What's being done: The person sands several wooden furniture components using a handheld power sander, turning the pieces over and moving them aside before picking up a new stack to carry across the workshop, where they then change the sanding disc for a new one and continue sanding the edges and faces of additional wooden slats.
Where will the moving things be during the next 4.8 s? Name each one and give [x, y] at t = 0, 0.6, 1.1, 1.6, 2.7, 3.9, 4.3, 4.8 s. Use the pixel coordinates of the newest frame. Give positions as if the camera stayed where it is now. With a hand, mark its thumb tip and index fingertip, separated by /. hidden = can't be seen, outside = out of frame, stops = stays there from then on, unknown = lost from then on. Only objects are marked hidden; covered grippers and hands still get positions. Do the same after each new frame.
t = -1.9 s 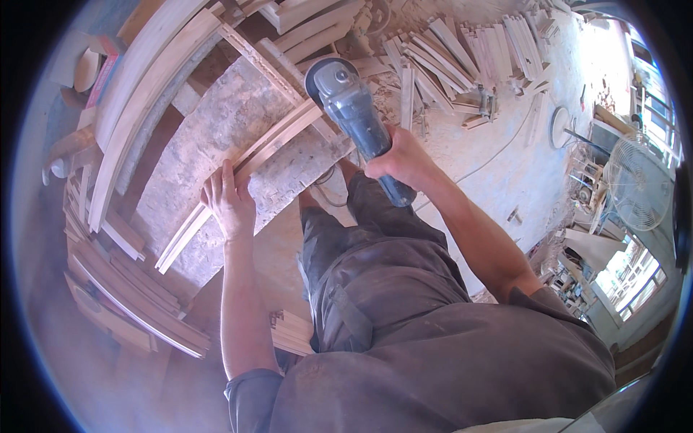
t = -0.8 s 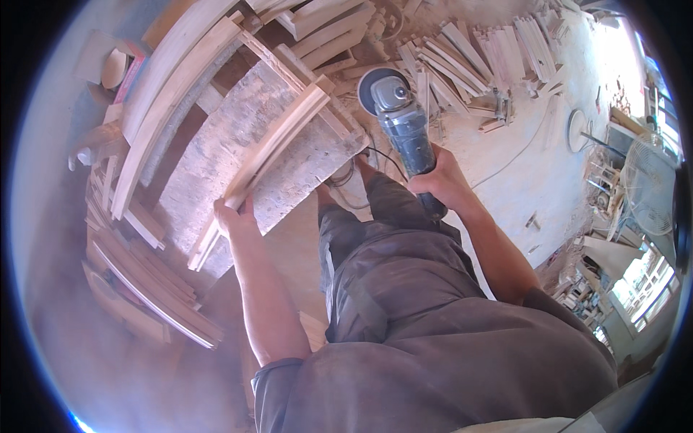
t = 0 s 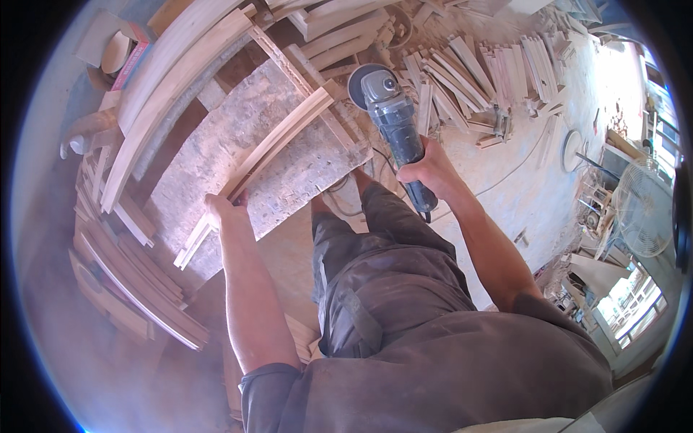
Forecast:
handheld gray disc sander: [395, 128] [384, 99] [380, 112] [368, 115] [375, 120] [373, 113] [383, 114] [389, 114]
long curved grooved wooden rail: [245, 173] [248, 170] [239, 161] [238, 160] [232, 167] [226, 161] [222, 161] [215, 155]
left hand: [207, 195]/[221, 187] [212, 197]/[223, 200] [261, 153]/[242, 127] [266, 158]/[245, 127] [256, 167]/[249, 130] [249, 156]/[239, 125] [252, 156]/[240, 123] [251, 154]/[239, 118]
right hand: [400, 173]/[399, 155] [390, 139]/[391, 125] [385, 154]/[387, 136] [378, 162]/[379, 144] [384, 169]/[383, 149] [376, 162]/[376, 141] [382, 164]/[382, 146] [387, 164]/[387, 145]

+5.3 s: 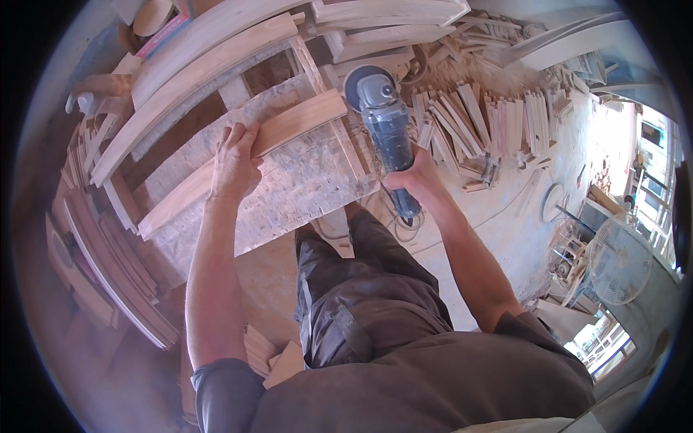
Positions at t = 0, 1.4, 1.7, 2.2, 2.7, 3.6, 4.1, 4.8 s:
handheld gray disc sander: [387, 132] [447, 184] [434, 198] [427, 249] [447, 289] [405, 187] [384, 196] [403, 206]
long curved grooved wooden rail: [236, 155] [166, 249] [99, 291] [100, 284] stops
long curved grooved wooden rail: [179, 78] [179, 78] [179, 78] [179, 78] [181, 94] [246, 191] [244, 192] [250, 188]
left hand: [257, 161]/[255, 124] [182, 255]/[170, 242] [112, 295]/[110, 293] [120, 236]/[101, 229] [186, 97]/[190, 67] [236, 208]/[236, 182] stops
right hand: [386, 178]/[387, 160] [438, 212]/[430, 208] [418, 221]/[411, 215] [408, 272]/[403, 261] [419, 310]/[422, 296] [403, 232]/[403, 213] [384, 241]/[386, 221] [394, 248]/[398, 225]

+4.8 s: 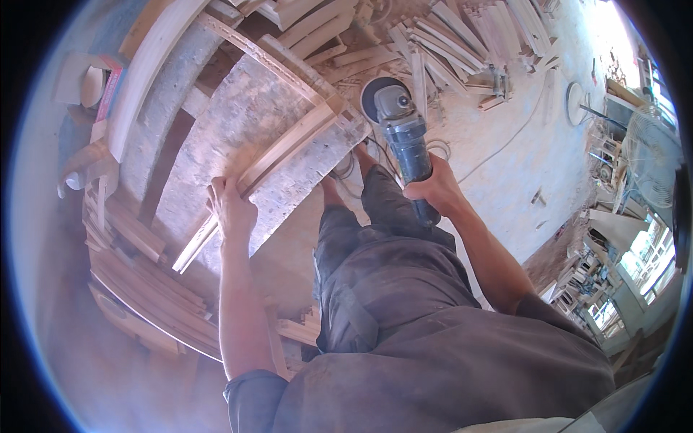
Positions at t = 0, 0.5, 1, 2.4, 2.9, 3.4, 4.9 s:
handheld gray disc sander: [404, 141] [395, 143] [405, 138] [392, 137] [415, 128] [374, 109] [355, 93]
long curved grooved wooden rail: [250, 179] [258, 190] [255, 189] [257, 186] [242, 173] [229, 161] [222, 159]
left hand: [242, 201]/[234, 176] [254, 208]/[244, 177] [255, 205]/[246, 181] [260, 202]/[251, 181] [236, 190]/[225, 167] [245, 172]/[227, 149] [234, 173]/[220, 137]
right hand: [408, 188]/[406, 164] [401, 195]/[399, 170] [408, 188]/[407, 164] [401, 191]/[400, 168] [416, 180]/[419, 161] [384, 163]/[385, 141] [372, 142]/[369, 120]

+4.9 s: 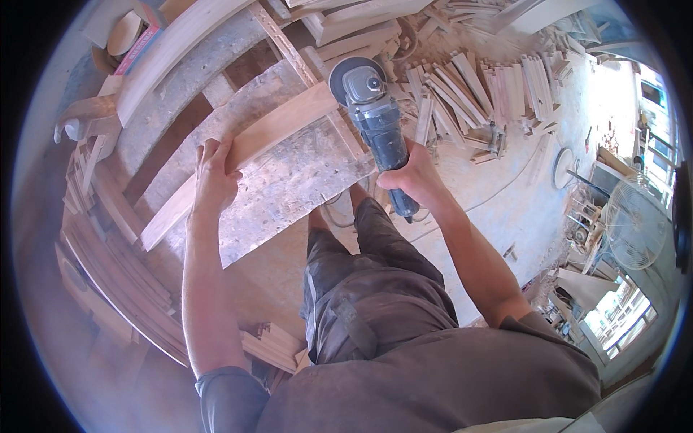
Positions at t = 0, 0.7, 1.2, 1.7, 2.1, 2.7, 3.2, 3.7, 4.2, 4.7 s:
handheld gray disc sander: [378, 128] [398, 128] [393, 125] [419, 160] [415, 163] [408, 177] [393, 173] [393, 175] [401, 157] [395, 148]
long curved grooved wooden rail: [231, 158] [231, 157] [227, 157] [220, 172] [246, 187] [255, 190] [251, 184] [250, 184] [244, 173] [241, 172]
left hand: [235, 174]/[230, 134] [235, 177]/[230, 136] [231, 174]/[225, 132] [155, 184]/[157, 180] [205, 218]/[217, 223] [290, 182]/[283, 151] [292, 179]/[279, 153] [293, 179]/[280, 153] [279, 169]/[278, 132] [276, 169]/[276, 128]
right hand: [383, 179]/[384, 157] [394, 177]/[394, 157] [392, 171]/[393, 150] [411, 205]/[410, 185] [408, 210]/[405, 188] [402, 225]/[403, 206] [389, 226]/[393, 205] [389, 228]/[391, 205] [392, 209]/[394, 186] [390, 197]/[391, 175]

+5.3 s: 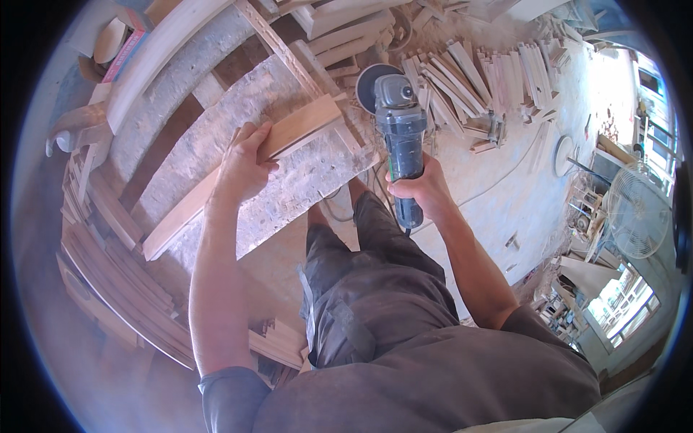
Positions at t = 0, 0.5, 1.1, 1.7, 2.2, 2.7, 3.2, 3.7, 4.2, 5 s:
handheld gray disc sander: [401, 139] [392, 135] [366, 115] [407, 161] [403, 154] [382, 146] [386, 151] [409, 147] [379, 124] [405, 127]
left hand: [272, 166]/[267, 125] [257, 154]/[241, 131] [254, 157]/[241, 138] [257, 164]/[242, 144] [255, 164]/[238, 136] [263, 166]/[243, 137] [264, 165]/[244, 137] [260, 164]/[252, 125] [253, 162]/[247, 122] [258, 166]/[252, 139]
right hand: [393, 187]/[393, 165] [390, 187]/[389, 167] [378, 165]/[377, 147] [408, 208]/[407, 189] [402, 206]/[403, 181] [383, 200]/[384, 176] [386, 204]/[388, 181] [404, 197]/[404, 172] [388, 177]/[386, 152] [405, 180]/[402, 158]

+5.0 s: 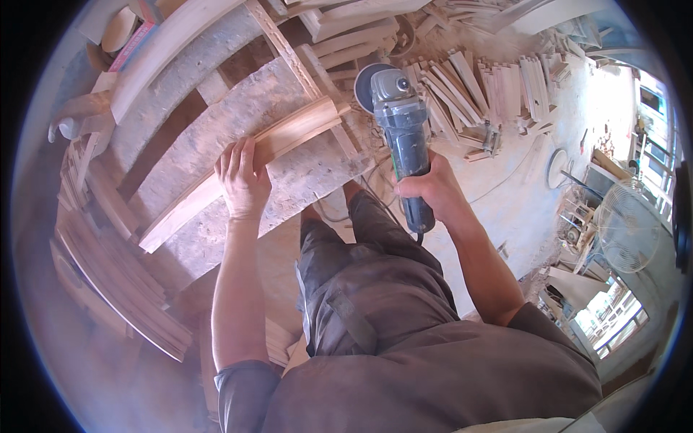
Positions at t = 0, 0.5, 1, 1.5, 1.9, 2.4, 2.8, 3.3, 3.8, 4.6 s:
handheld gray disc sander: [403, 136] [415, 154] [494, 163] [473, 139] [448, 147] [438, 191] [450, 208] [463, 259] [450, 233] [426, 181]
long curved grooved wooden rail: [235, 169] [233, 173] [215, 177] [138, 281] [103, 315] [109, 297] [109, 288] [112, 298] [112, 298] hidden
short wooden slat with tenons: [112, 201] [112, 201] [112, 201] [112, 201] [112, 201] [112, 201] [112, 201] [111, 183] [136, 206] [256, 170]
left hand: [258, 164]/[254, 137] [265, 165]/[263, 139] [223, 171]/[217, 153] [151, 249]/[138, 242] [111, 303]/[103, 306] [134, 288]/[106, 286] [132, 283]/[107, 286] [125, 193]/[104, 194] [148, 220]/[145, 220] [245, 201]/[231, 179]
right hand: [400, 187]/[398, 166] [414, 196]/[416, 183] [485, 186]/[479, 185] [474, 167]/[465, 174] [442, 180]/[438, 182] [429, 222]/[425, 217] [432, 235]/[424, 232] [444, 281]/[440, 277] [433, 264]/[432, 258] [422, 225]/[425, 210]

